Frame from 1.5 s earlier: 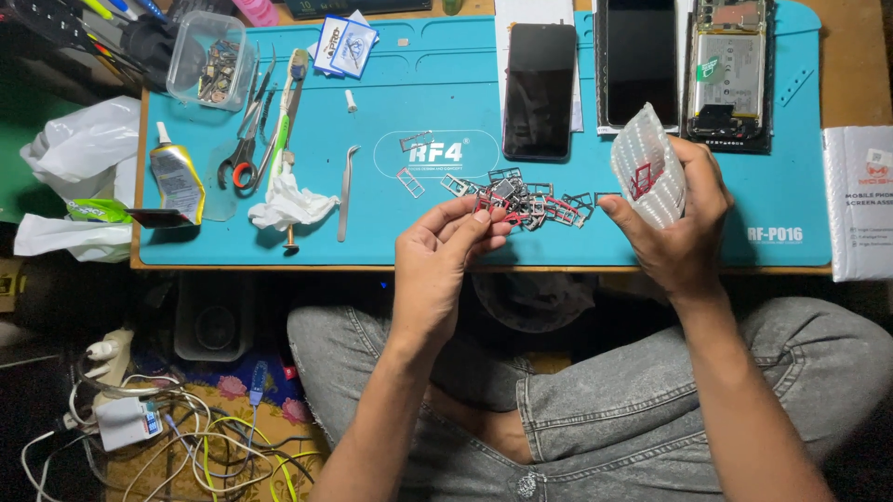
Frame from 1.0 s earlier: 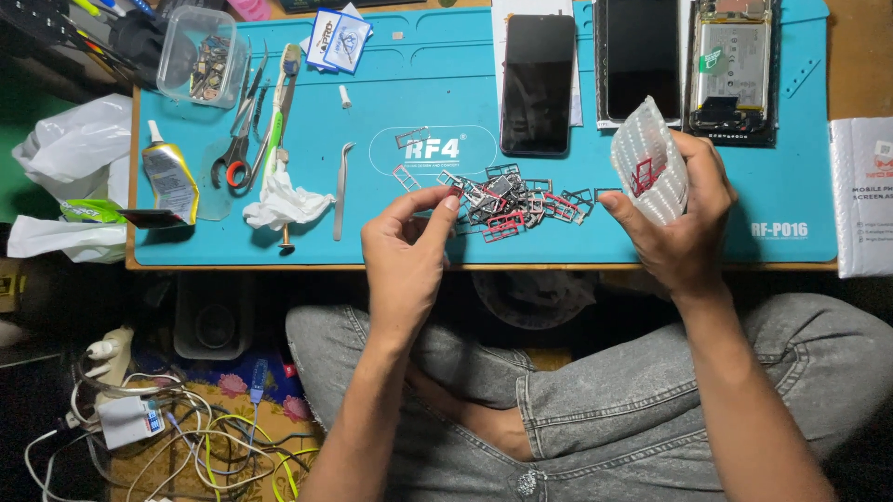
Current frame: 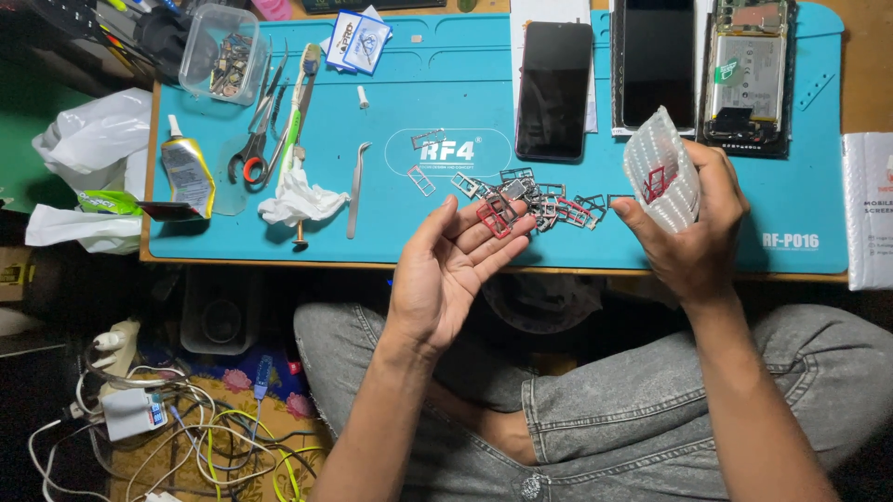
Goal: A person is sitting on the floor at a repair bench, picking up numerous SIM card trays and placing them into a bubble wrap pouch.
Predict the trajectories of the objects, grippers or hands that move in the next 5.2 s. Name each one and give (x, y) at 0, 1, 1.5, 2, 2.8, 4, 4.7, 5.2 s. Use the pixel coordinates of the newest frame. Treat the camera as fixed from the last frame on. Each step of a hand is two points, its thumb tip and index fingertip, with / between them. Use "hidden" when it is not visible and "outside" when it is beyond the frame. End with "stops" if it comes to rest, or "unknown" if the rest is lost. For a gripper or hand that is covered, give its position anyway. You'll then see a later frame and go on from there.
bubble wrap pouch: (661, 173) (639, 187) (635, 187) (641, 186) (651, 179) stops
small bunch of red SIM trays: (497, 215) (532, 184) (556, 182) hidden hidden hidden hidden hidden
left hand: (446, 202)/(495, 204) (507, 180)/(539, 156) (525, 155)/(566, 155) (643, 96)/(645, 127) (509, 223)/(510, 214) (450, 208)/(455, 185) (466, 226)/(472, 199) (446, 219)/(480, 188)
right hand: (614, 199)/(663, 153) (596, 212)/(653, 147) (597, 218)/(648, 145) (600, 203)/(661, 155) stops

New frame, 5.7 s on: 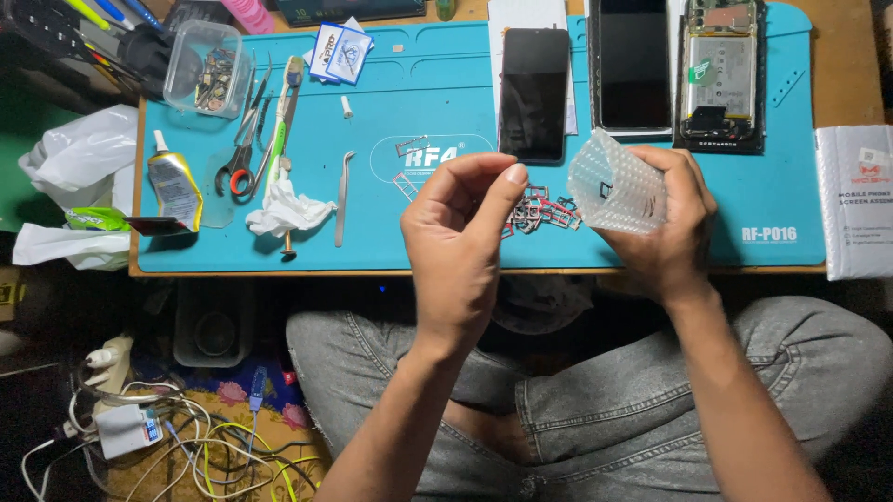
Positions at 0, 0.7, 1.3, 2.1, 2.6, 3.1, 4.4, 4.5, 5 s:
bubble wrap pouch: (617, 185) (624, 180) (621, 180) (649, 168) (642, 172) (629, 177) (626, 176) stops
left hand: (528, 172)/(514, 153) (489, 246)/(479, 231) (487, 241)/(499, 249) (509, 185)/(527, 165) (521, 227)/(520, 186) (544, 216)/(539, 170) (470, 223)/(464, 186) (447, 218)/(453, 182) (435, 201)/(434, 193)
right hand: (577, 200)/(627, 156) (576, 228)/(635, 150) (572, 225)/(629, 152) (597, 211)/(645, 156) (590, 212)/(642, 154) (576, 216)/(633, 152) stops

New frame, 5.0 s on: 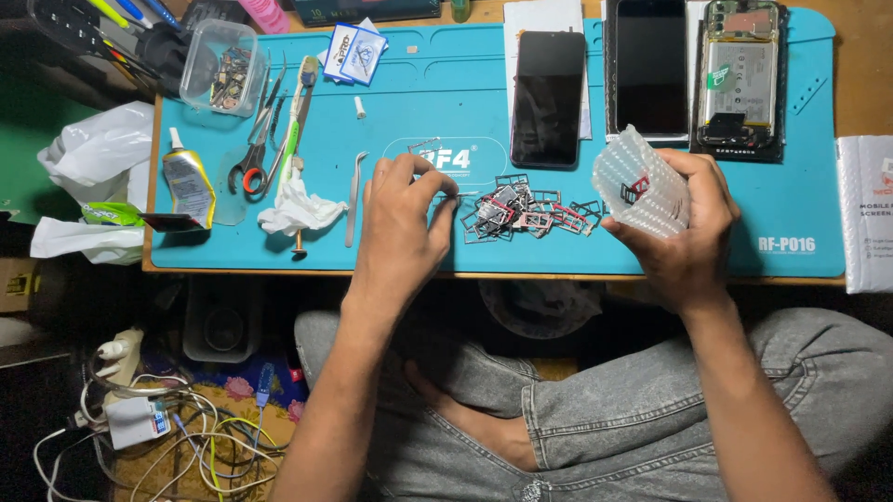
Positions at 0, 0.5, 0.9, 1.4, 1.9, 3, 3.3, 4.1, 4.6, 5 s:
bubble wrap pouch: (640, 184) (627, 193) (615, 201) (654, 184) (648, 188) (638, 190) (635, 190) (644, 185) (637, 187) (635, 189)
black and silver SIM tray: (465, 197) (504, 215) (547, 197) hidden hidden hidden hidden hidden hidden hidden
left hand: (450, 204)/(450, 196) (506, 214)/(504, 213) (544, 214)/(540, 218) (513, 183)/(521, 175) (492, 229)/(491, 208) (495, 231)/(488, 218) (490, 236)/(487, 231) (479, 211)/(485, 196) (485, 226)/(481, 223) (494, 207)/(481, 195)
right hand: (597, 220)/(651, 162) (584, 225)/(641, 162) (579, 227)/(632, 163) (605, 216)/(660, 162) (597, 220)/(651, 165) (590, 222)/(647, 164) (589, 220)/(644, 164) (594, 216)/(650, 165) (590, 219)/(645, 162) (585, 221)/(643, 162)

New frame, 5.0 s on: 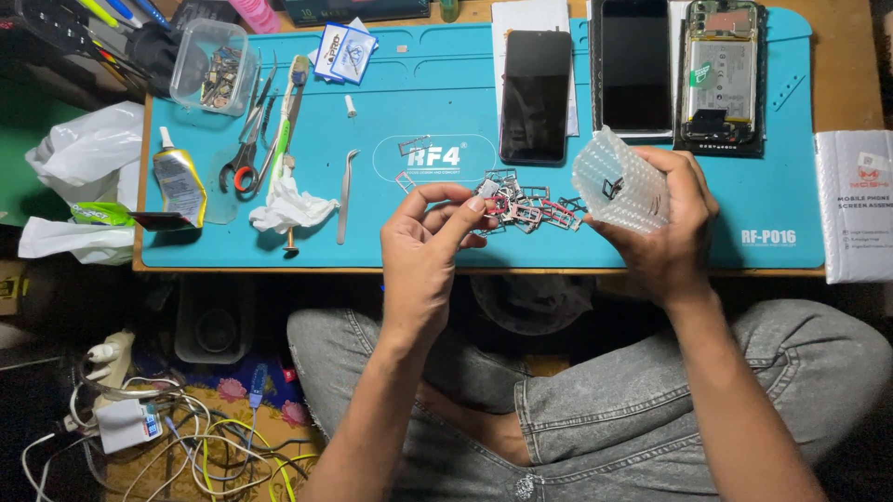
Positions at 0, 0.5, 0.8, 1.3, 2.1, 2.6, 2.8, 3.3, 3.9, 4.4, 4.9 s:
bubble wrap pouch: (621, 183) (608, 192) (635, 176) (639, 174) (675, 171) (759, 167) (764, 166) (764, 155) (752, 165) (666, 185) (630, 193)
red SIM tray: (490, 206) (558, 183) hidden hidden hidden hidden hidden hidden hidden hidden hidden
left hand: (483, 202)/(470, 191) (552, 189)/(533, 181) (516, 164)/(518, 147) (499, 236)/(509, 208) (549, 141)/(560, 132) (645, 220)/(633, 177) (650, 216)/(646, 189) (627, 206)/(618, 186) (568, 225)/(570, 207) (571, 238)/(571, 216) (565, 259)/(558, 238)
right hand: (573, 215)/(628, 156) (568, 217)/(618, 161) (593, 206)/(638, 159) (592, 206)/(644, 155) (626, 214)/(659, 147) (805, 196)/(723, 122) (817, 198)/(691, 133) (696, 184)/(702, 135) (654, 223)/(690, 150) (590, 261)/(618, 208) (565, 276)/(596, 209)

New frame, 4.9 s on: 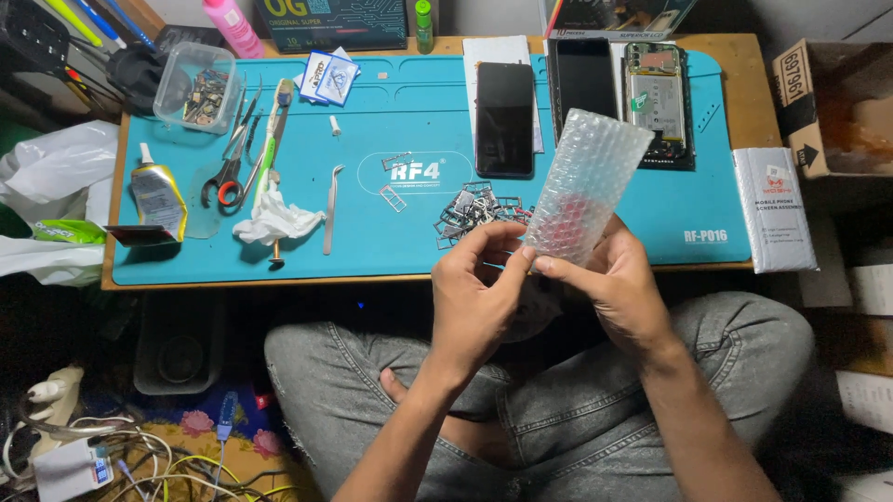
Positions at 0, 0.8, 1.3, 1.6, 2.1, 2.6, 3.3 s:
bubble wrap pouch: (585, 191) (534, 218) (528, 245) (526, 243) (546, 214) (605, 247) (609, 196)
left hand: (535, 251)/(528, 233) (484, 187)/(485, 187) (510, 273)/(509, 261) (510, 271)/(508, 259) (464, 195)/(496, 192) (563, 231)/(567, 177) (459, 239)/(456, 228)
right hand: (535, 266)/(557, 209) (577, 254)/(566, 225) (592, 255)/(568, 220) (577, 252)/(575, 219) (583, 243)/(570, 214) (670, 256)/(549, 219) (570, 224)/(610, 155)

